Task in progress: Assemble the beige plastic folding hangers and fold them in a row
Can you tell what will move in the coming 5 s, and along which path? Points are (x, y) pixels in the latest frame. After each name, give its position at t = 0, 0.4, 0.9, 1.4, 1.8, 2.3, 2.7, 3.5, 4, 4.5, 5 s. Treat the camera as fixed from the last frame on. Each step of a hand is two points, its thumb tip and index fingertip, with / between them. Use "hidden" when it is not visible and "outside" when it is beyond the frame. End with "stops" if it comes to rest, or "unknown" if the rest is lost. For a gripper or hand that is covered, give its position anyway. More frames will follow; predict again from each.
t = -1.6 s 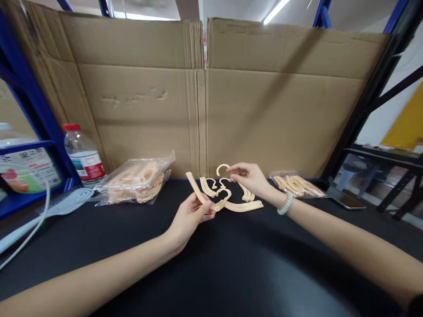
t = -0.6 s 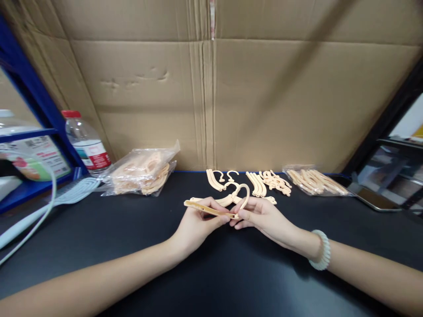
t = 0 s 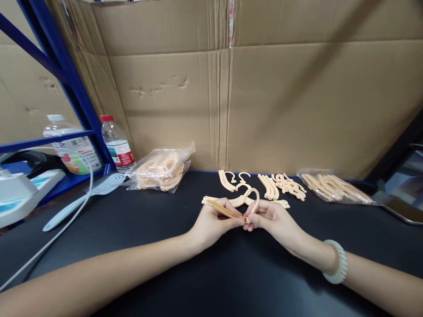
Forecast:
beige plastic hanger arm: (223, 210) (219, 201) (215, 199) (216, 197) (214, 197) (212, 207) (211, 205) (214, 204) (212, 208) (211, 208) (212, 188)
beige plastic hanger hook: (255, 198) (257, 196) (232, 189) (243, 187) (243, 188) (243, 200) (240, 194) (240, 201) (242, 198) (244, 193) (233, 174)
beige plastic hanger arm: (265, 185) (265, 185) (266, 183) (267, 182) (265, 170) (262, 183) (263, 192) (264, 200) (264, 200) (264, 195) (262, 195)
left hand: (247, 222)/(237, 218) (245, 214)/(235, 213) (247, 213)/(242, 211) (246, 210)/(245, 211) (246, 211)/(240, 210) (246, 216)/(245, 214) (246, 221)/(245, 220) (246, 227)/(244, 222) (250, 223)/(249, 226) (251, 219)/(246, 218) (226, 193)/(220, 190)
right hand: (245, 215)/(248, 218) (245, 214)/(248, 214) (265, 187)/(259, 185) (265, 189)/(263, 192) (283, 172)/(275, 174) (257, 206)/(257, 199) (252, 214)/(249, 208) (249, 220)/(246, 216) (252, 221)/(250, 216) (251, 220)/(252, 215) (284, 193)/(284, 188)

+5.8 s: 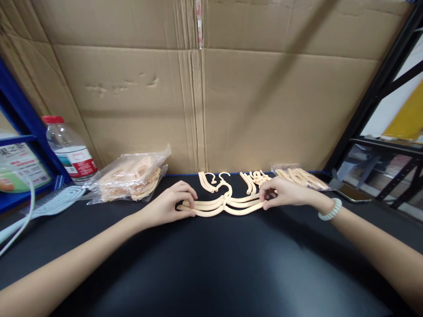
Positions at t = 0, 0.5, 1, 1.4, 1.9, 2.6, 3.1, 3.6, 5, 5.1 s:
beige plastic hanger arm: (203, 184) (203, 184) (203, 184) (203, 184) (203, 184) (203, 184) (204, 184) (201, 185) (200, 197) (204, 206)
beige plastic hanger hook: (222, 175) (222, 175) (222, 175) (222, 175) (222, 175) (222, 175) (223, 174) (219, 176) (249, 180) (247, 183)
left hand: (196, 213)/(195, 213) (197, 211)/(195, 211) (196, 209)/(194, 208) (195, 210)/(193, 211) (194, 211)/(193, 210) (193, 208)/(192, 208) (201, 179)/(198, 178) (200, 178)/(198, 174) (205, 195)/(201, 195) (206, 205)/(205, 202)
right hand: (261, 208)/(263, 205) (260, 205)/(263, 204) (259, 203)/(261, 201) (260, 202)/(261, 201) (260, 204)/(260, 201) (257, 189)/(257, 193) (230, 174)/(232, 176) (218, 179)/(221, 178) (234, 203)/(236, 198) (234, 208)/(235, 205)

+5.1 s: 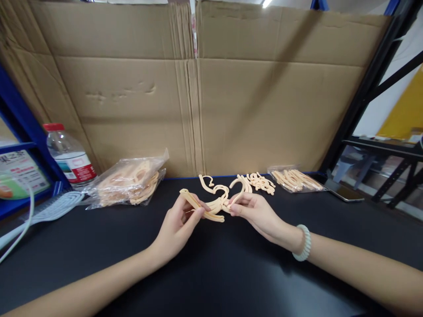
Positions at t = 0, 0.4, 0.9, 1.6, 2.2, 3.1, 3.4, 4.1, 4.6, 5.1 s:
beige plastic hanger arm: (200, 209) (201, 214) (203, 218) (204, 219) (204, 218) (203, 215) (201, 211) (196, 209) stops
beige plastic hanger hook: (240, 186) (231, 194) (230, 196) (232, 197) (233, 197) (229, 202) (228, 204) (222, 201) stops
left hand: (203, 207)/(201, 205) (203, 216)/(203, 214) (206, 221)/(207, 220) (207, 222)/(208, 221) (207, 219)/(208, 221) (215, 213)/(208, 206) (225, 226)/(215, 215) (220, 219)/(211, 216) stops
right hand: (229, 209)/(230, 207) (229, 210)/(227, 214) (226, 215)/(229, 219) (226, 214)/(231, 218) (227, 214)/(233, 217) (225, 217)/(228, 220) (224, 218)/(225, 218) (244, 192)/(241, 194) (242, 190)/(241, 196) (244, 193)/(242, 196)

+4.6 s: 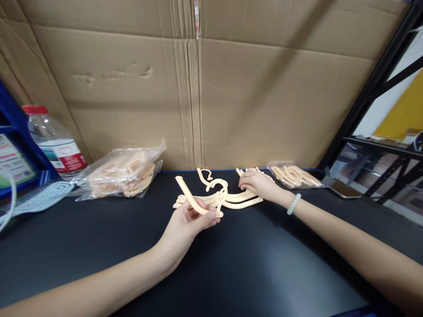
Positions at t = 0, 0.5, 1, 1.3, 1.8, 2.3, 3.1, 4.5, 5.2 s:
beige plastic hanger arm: (194, 203) (194, 203) (192, 202) (190, 202) (193, 203) (196, 208) (197, 205) (198, 210) (200, 210)
beige plastic hanger hook: (222, 195) (222, 195) (221, 194) (218, 192) (207, 193) (213, 201) (215, 195) (219, 185) (220, 184)
beige plastic hanger arm: (243, 179) (242, 178) (245, 168) (237, 172) (237, 189) (229, 197) (230, 195) (241, 209) (242, 207)
left hand: (219, 212)/(210, 208) (220, 212)/(211, 207) (219, 211)/(209, 208) (219, 214)/(206, 208) (221, 218)/(206, 212) (224, 226)/(213, 217) (221, 225)/(210, 218) (190, 211)/(185, 210) (192, 208)/(185, 212)
right hand: (241, 184)/(240, 191) (243, 187)/(240, 191) (251, 165)/(246, 167) (248, 177)/(247, 172) (229, 211)/(227, 203) (224, 218)/(221, 213) (223, 222)/(222, 216) (260, 203)/(258, 204) (258, 205)/(260, 206)

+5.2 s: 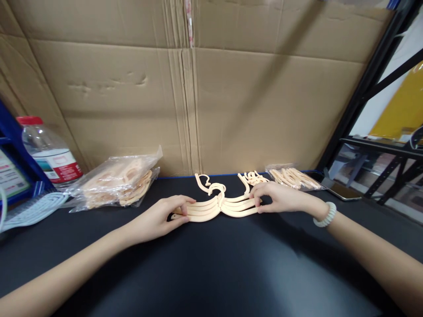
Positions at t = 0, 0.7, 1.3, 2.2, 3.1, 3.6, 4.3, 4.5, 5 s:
beige plastic hanger arm: (201, 185) (201, 185) (201, 185) (201, 185) (201, 185) (201, 185) (193, 181) (191, 181) (197, 215)
beige plastic hanger hook: (207, 178) (207, 178) (207, 178) (207, 178) (207, 178) (207, 178) (205, 176) (206, 170) (234, 186)
left hand: (189, 217)/(182, 221) (190, 218)/(196, 214) (194, 221)/(206, 202) (193, 218)/(203, 204) (190, 217)/(202, 209) (195, 189)/(200, 183) (197, 184)/(196, 179) (194, 181)/(193, 176) (204, 213)/(199, 207)
right hand: (257, 210)/(259, 211) (258, 209)/(255, 202) (249, 207)/(242, 206) (255, 194)/(253, 199) (253, 194)/(253, 200) (222, 178)/(222, 182) (201, 179)/(204, 177) (204, 171)/(206, 170) (232, 203)/(240, 207)

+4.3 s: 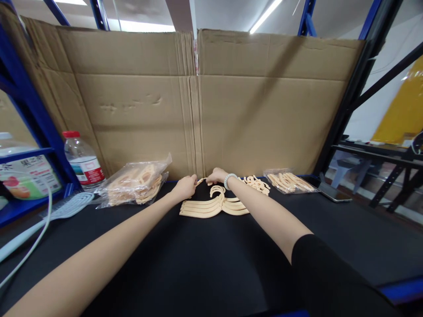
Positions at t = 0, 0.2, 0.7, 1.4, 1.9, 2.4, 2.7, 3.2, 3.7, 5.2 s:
beige plastic hanger arm: (198, 183) (196, 184) (202, 206) (202, 218) (204, 222) (206, 225) (204, 221) (204, 217) (198, 212) (196, 209)
beige plastic hanger hook: (208, 180) (209, 174) (230, 184) (233, 198) (232, 202) (234, 201) (235, 204) (230, 207) (210, 203) (218, 202)
beige plastic hanger arm: (243, 186) (243, 186) (243, 186) (243, 186) (243, 186) (243, 186) (243, 186) (243, 186) (243, 187) (228, 193)
left hand: (201, 187)/(200, 182) (199, 184)/(198, 180) (207, 207)/(203, 203) (211, 221)/(206, 224) (212, 226)/(207, 228) (214, 227)/(208, 231) (217, 222)/(211, 225) (220, 225)/(211, 215) (221, 222)/(214, 222) (219, 222)/(211, 220)
right hand: (205, 182)/(207, 181) (207, 175)/(209, 174) (229, 199)/(236, 203) (230, 213)/(229, 218) (228, 214)/(232, 220) (228, 215)/(234, 220) (227, 217)/(233, 220) (224, 221)/(231, 225) (248, 188)/(240, 190) (232, 207)/(233, 202)

